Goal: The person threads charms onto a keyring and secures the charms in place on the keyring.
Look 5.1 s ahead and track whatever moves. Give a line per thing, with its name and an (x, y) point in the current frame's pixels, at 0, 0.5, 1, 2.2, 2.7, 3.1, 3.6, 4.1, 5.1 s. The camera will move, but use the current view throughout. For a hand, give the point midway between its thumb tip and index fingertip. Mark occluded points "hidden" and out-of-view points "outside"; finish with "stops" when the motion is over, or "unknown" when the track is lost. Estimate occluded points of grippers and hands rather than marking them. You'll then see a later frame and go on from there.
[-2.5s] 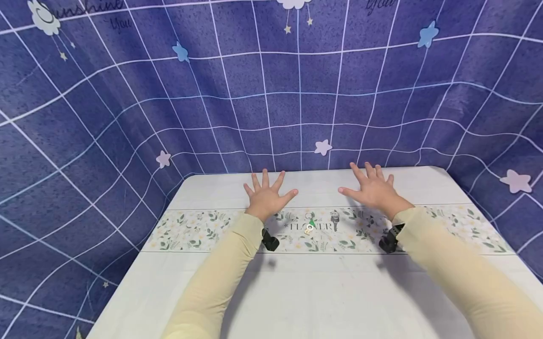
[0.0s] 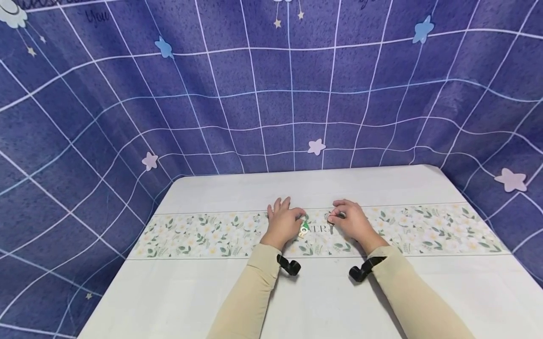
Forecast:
green and white charm with keyring: (304, 228) (304, 229) (304, 228) (304, 228) (306, 227) (306, 227) (310, 225) stops
small silver key: (331, 222) (330, 222) (330, 222) (328, 218) (326, 216) (325, 216) (320, 216) (318, 212) (319, 209)
right hand: (325, 219) (324, 219) (325, 218) (320, 213) (319, 211) (319, 211) (316, 212) stops

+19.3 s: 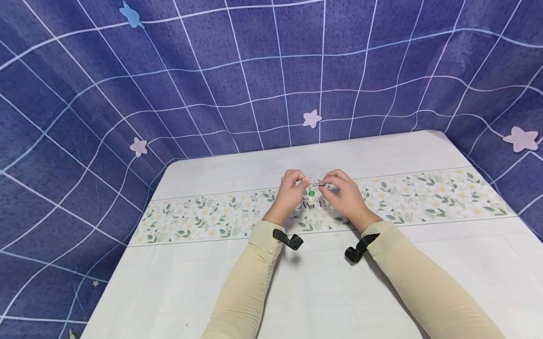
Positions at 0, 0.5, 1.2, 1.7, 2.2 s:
right hand: (315, 187) (318, 180) (315, 174) stops

